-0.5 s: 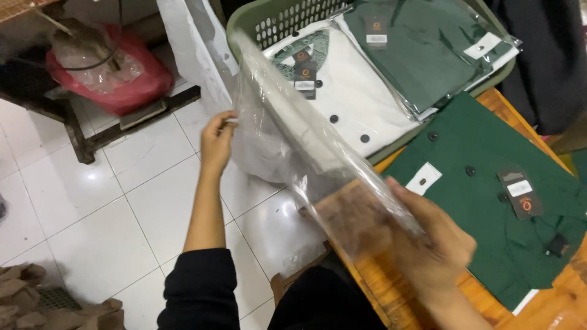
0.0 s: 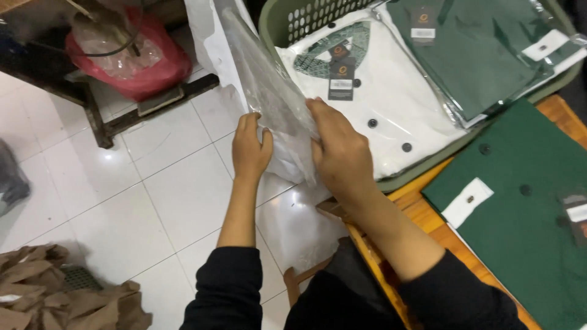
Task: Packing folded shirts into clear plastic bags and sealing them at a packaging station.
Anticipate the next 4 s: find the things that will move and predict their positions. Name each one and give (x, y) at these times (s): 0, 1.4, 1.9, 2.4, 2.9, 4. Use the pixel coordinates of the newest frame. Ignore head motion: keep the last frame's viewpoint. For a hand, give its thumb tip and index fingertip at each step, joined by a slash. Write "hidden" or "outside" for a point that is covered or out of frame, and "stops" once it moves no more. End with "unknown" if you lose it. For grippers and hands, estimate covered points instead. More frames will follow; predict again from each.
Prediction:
white plastic carrier bag: (237, 92) (232, 83) (247, 85) (251, 73) (281, 48) hidden
folded dark green shirt: (523, 211) (523, 211) (523, 211) (523, 211) (523, 211) outside
left hand: (264, 130)/(260, 116) (272, 124)/(278, 120) (283, 115)/(281, 112) (279, 110)/(276, 109) (296, 150)/(292, 134) outside
right hand: (317, 123)/(308, 101) (268, 153)/(275, 158) (302, 258)/(281, 200) (416, 294)/(406, 271) outside/(496, 306) outside

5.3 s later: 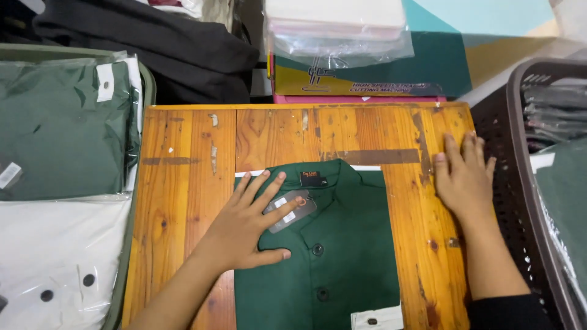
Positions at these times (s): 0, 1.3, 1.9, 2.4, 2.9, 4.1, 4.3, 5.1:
folded dark green shirt: (316, 252) (313, 239) stops
clear plastic bag: hidden hidden hidden (330, 15) (325, 117) (344, 190) (331, 189) (318, 177)
left hand: (290, 257)/(302, 202) (290, 224)/(303, 176) (289, 224)/(303, 175) (289, 230)/(302, 179) (291, 230)/(298, 175) (290, 216)/(301, 193) (289, 216)/(300, 194) (287, 220)/(294, 197)
right hand: (439, 157)/(443, 135) (343, 33)/(351, 7) (342, 40)/(349, 45) (357, 62)/(358, 67) (350, 187)/(353, 180) (371, 144)/(370, 128) (392, 80)/(408, 80) (295, 88)/(301, 70)

